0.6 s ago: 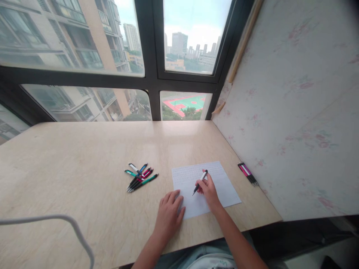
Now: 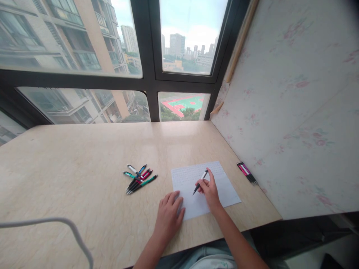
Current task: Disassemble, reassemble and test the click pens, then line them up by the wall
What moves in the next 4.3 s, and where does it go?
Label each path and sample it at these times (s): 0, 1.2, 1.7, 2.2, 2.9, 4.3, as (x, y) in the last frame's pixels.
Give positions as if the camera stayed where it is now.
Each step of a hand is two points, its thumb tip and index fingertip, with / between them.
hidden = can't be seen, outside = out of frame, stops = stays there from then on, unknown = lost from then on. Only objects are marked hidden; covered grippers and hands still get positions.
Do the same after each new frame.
white click pen with black grip: (201, 181) (232, 173) (239, 175) (242, 171) stops
left hand: (181, 208)/(184, 201) (182, 207)/(184, 200) (182, 207)/(184, 200) (182, 207)/(184, 200) (182, 207)/(184, 200) (143, 191)/(144, 185)
right hand: (201, 179)/(207, 169) (231, 176)/(232, 177) (243, 182)/(243, 182) (246, 176)/(246, 177) (247, 177)/(248, 178) (235, 182)/(235, 183)

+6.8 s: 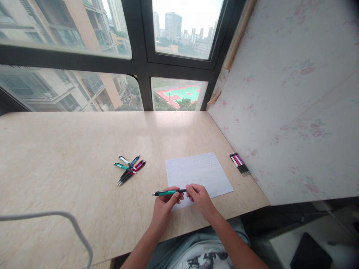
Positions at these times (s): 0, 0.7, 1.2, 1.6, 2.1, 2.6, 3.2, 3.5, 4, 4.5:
small silver pen tip cone: hidden hidden hidden hidden (187, 188) (192, 184) (185, 177) stops
black rubber pen grip: (182, 191) (182, 190) (182, 191) (181, 191) (181, 189) (176, 187) (176, 187) (176, 187) (179, 189) (182, 188)
left hand: (179, 194)/(179, 189) (178, 192)/(178, 189) (178, 192)/(178, 189) (177, 192)/(178, 189) (176, 190)/(177, 188) (172, 188)/(172, 186) stops
right hand: (187, 185)/(188, 198) (188, 186)/(186, 196) (188, 188)/(186, 195) (188, 190)/(186, 187) (188, 190)/(186, 189) (192, 185)/(191, 184) (188, 179)/(184, 180) (188, 178)/(183, 176) (184, 188)/(183, 192) (186, 185)/(185, 190)

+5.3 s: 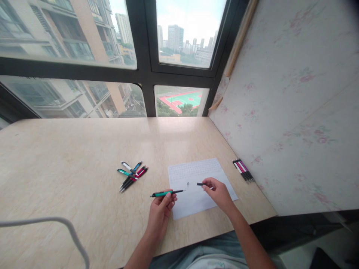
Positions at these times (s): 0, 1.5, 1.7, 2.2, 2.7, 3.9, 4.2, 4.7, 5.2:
green click pen (barrel): (163, 194) (170, 197) (170, 197) (169, 196) (170, 197) (166, 197) (166, 196) (167, 196) (169, 198)
black rubber pen grip: (200, 184) (188, 183) stops
slim black pen tube: (177, 192) (182, 199) (182, 197) (184, 197) (188, 196) (199, 184) (194, 180) (190, 184) (190, 184)
left hand: (171, 194)/(171, 191) (177, 198)/(179, 197) (177, 197)/(178, 196) (176, 197)/(178, 195) (177, 197)/(177, 195) (173, 196)/(173, 193) (173, 196)/(174, 193) (174, 196)/(175, 193) (177, 197)/(177, 194)
right hand: (204, 186)/(202, 185) (187, 199)/(185, 198) (189, 198)/(188, 200) (188, 198)/(187, 193) (188, 198)/(187, 195) (203, 183)/(202, 183) (196, 182)/(195, 181) (192, 190)/(189, 192) (192, 195)/(189, 196)

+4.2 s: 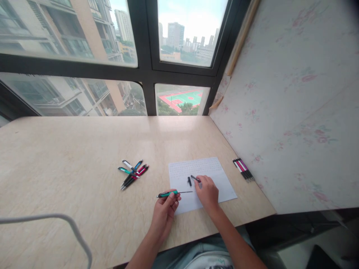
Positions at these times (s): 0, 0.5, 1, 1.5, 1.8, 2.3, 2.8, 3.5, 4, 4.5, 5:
thin pen ink refill: (184, 192) (185, 193) (186, 194) (186, 194) (185, 195) (186, 194) (186, 194) (200, 190) (197, 183) stops
left hand: (174, 194)/(175, 191) (175, 194)/(176, 192) (178, 195)/(178, 192) (179, 196)/(179, 193) (177, 195)/(177, 192) (178, 195)/(177, 191) (177, 195)/(177, 192) (174, 193)/(174, 190) (176, 194)/(175, 192) (180, 199)/(178, 198) (179, 196)/(176, 195)
right hand: (197, 181)/(196, 180) (193, 188)/(190, 190) (192, 193)/(190, 194) (192, 194)/(190, 196) (193, 196)/(191, 198) (202, 182)/(199, 184) (198, 179)/(195, 181) (204, 192)/(202, 194) (196, 186)/(194, 188) (183, 194)/(179, 199) (198, 185)/(197, 189)

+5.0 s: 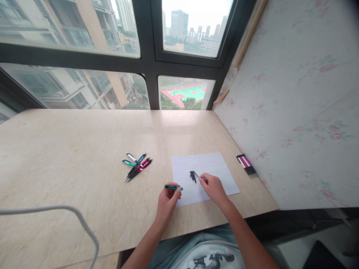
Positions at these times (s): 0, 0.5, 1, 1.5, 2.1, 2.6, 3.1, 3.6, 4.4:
green click pen (barrel): (174, 188) (173, 188) (174, 188) (178, 191) (179, 186) (204, 173) (201, 174) (203, 175) (197, 175)
left hand: (181, 189)/(179, 188) (181, 189)/(180, 187) (182, 189)/(180, 188) (185, 194)/(184, 192) (182, 189)/(183, 190) (183, 190)/(183, 191) (183, 191)/(185, 192) (189, 197)/(191, 203) (189, 196)/(190, 195)
right hand: (200, 179)/(199, 182) (204, 177)/(200, 173) (202, 178)/(199, 178) (186, 189)/(183, 192) (186, 192)/(185, 192) (209, 180)/(207, 182) (206, 181)/(204, 186) (190, 199)/(193, 211) (204, 182)/(202, 182)

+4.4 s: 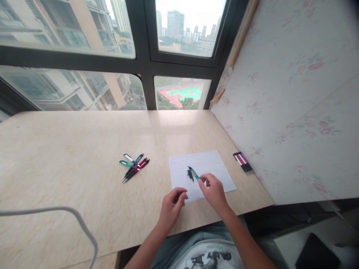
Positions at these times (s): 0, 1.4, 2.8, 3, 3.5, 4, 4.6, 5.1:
green click pen (barrel): (194, 173) (174, 184) (172, 184) (171, 184) (168, 182) (168, 183) (173, 185) (174, 186)
thin pen ink refill: hidden (196, 178) (196, 178) (197, 176) (197, 179) (190, 184) (185, 188) (186, 189)
left hand: (186, 194)/(187, 193) (175, 185)/(176, 185) (175, 186)/(176, 185) (174, 185)/(174, 185) (171, 183)/(171, 184) (172, 185)/(171, 182) (177, 187)/(177, 183) (177, 188)/(177, 184)
right hand: (201, 181)/(199, 181) (198, 175)/(195, 176) (199, 183)/(201, 183) (201, 180)/(202, 183) (200, 183)/(198, 180) (197, 184)/(195, 186) (192, 188)/(191, 191) (191, 188)/(191, 194)

